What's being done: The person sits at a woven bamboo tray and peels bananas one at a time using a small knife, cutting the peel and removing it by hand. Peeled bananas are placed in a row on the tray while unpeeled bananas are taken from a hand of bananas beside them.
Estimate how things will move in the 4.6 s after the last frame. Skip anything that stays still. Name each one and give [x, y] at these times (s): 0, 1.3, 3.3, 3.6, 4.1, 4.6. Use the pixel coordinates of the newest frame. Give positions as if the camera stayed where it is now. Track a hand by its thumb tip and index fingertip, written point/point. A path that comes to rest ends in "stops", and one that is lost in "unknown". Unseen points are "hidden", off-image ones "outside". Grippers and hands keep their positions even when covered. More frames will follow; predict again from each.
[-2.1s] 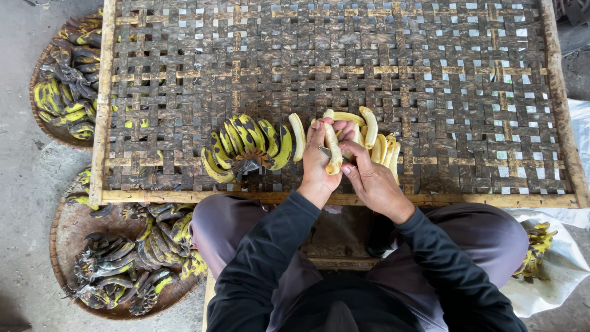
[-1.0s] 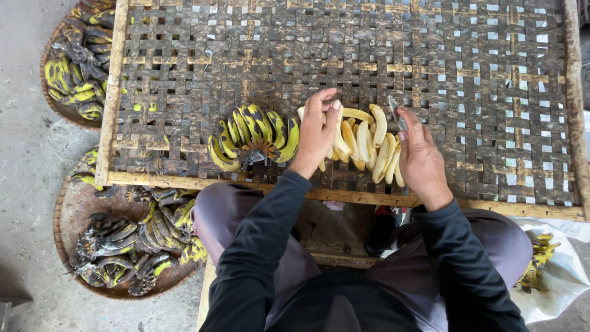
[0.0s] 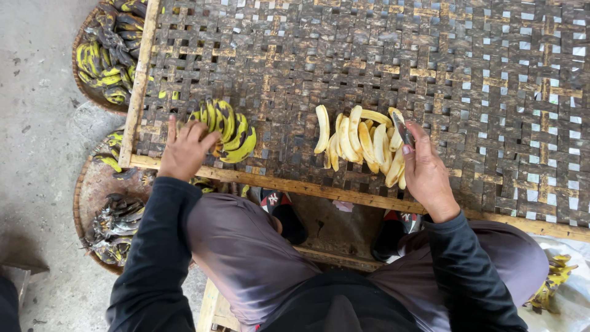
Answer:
small knife: [402, 130] [403, 143] [569, 290] hidden hidden hidden
single banana: hidden [389, 136] [334, 123] [339, 127] [346, 129] [353, 133]
left hand: [205, 145]/[221, 130] [374, 140]/[380, 133] [317, 106]/[337, 99] [328, 108]/[346, 98] [334, 118]/[350, 109] [348, 128]/[349, 120]
right hand: [405, 147]/[411, 123] [405, 156]/[411, 125] outside outside [347, 152]/[360, 135] [359, 158]/[365, 149]

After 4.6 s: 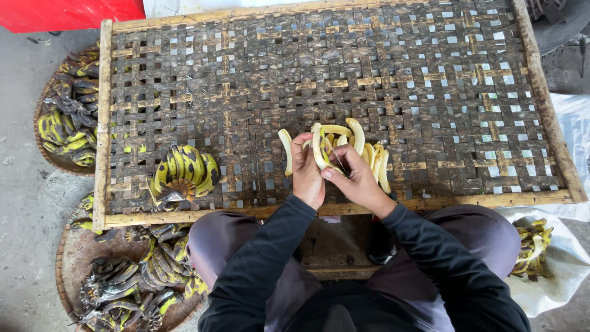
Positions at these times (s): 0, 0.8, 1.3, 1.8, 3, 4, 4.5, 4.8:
small knife: hidden hidden [381, 140] hidden hidden [307, 170] [305, 166] [310, 158]
single banana: [319, 148] [318, 145] [318, 138] [304, 150] [301, 149] [297, 150] [311, 157] [319, 164]
banana peel: hidden [342, 165] [346, 153] hidden [528, 230] stops
left hand: [314, 143]/[314, 135] [326, 149]/[319, 142] [326, 145]/[326, 137] [286, 133]/[296, 124] [281, 133]/[286, 124] [276, 135]/[283, 127] [294, 135]/[304, 132] [308, 141]/[320, 142]
right hand: [329, 170]/[333, 160] [330, 168]/[339, 158] [357, 151]/[361, 144] unknown

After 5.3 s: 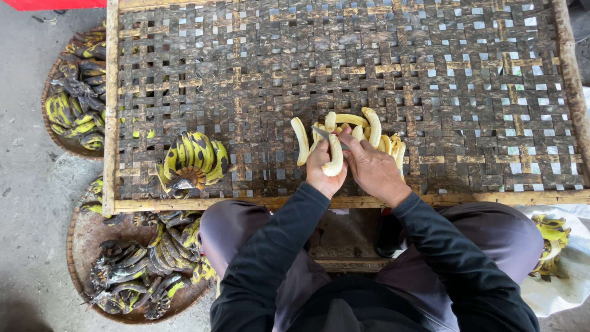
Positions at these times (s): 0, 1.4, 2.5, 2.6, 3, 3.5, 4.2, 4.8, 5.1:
small knife: [326, 136] [463, 96] [356, 150] [354, 151] [342, 161] [386, 136] hidden hidden [340, 140]
single banana: [336, 156] [328, 137] hidden hidden hidden hidden hidden hidden hidden
single banana: hidden [214, 152] [347, 152] [349, 154] [347, 161] [354, 155] [300, 138] [326, 144] [327, 137]
left hand: [326, 132]/[338, 129] [215, 162]/[220, 150] [353, 158]/[344, 141] [353, 162]/[342, 144] [353, 175]/[348, 154] [351, 162]/[359, 142] [282, 122]/[295, 122] [311, 133]/[324, 119] [326, 142]/[338, 127]
right hand: [346, 154]/[344, 134] [465, 119]/[488, 85] [366, 166]/[364, 138] [365, 166]/[364, 139] [353, 171]/[362, 148] [392, 141]/[381, 144] outside [503, 151]/[509, 138] [338, 153]/[348, 141]

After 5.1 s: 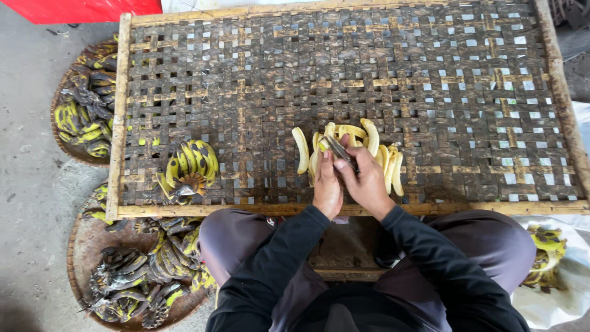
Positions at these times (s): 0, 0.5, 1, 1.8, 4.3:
small knife: [339, 150] [349, 154] [372, 146] [388, 144] hidden
single banana: [327, 148] [340, 165] [346, 171] [346, 158] [319, 150]
left hand: [326, 152]/[338, 138] [330, 160]/[343, 149] [337, 158]/[341, 147] [356, 167]/[351, 153] [297, 129]/[304, 121]
right hand: [337, 162]/[347, 151] [350, 163]/[354, 159] [354, 161]/[355, 156] [366, 153]/[361, 150] [387, 183]/[383, 165]

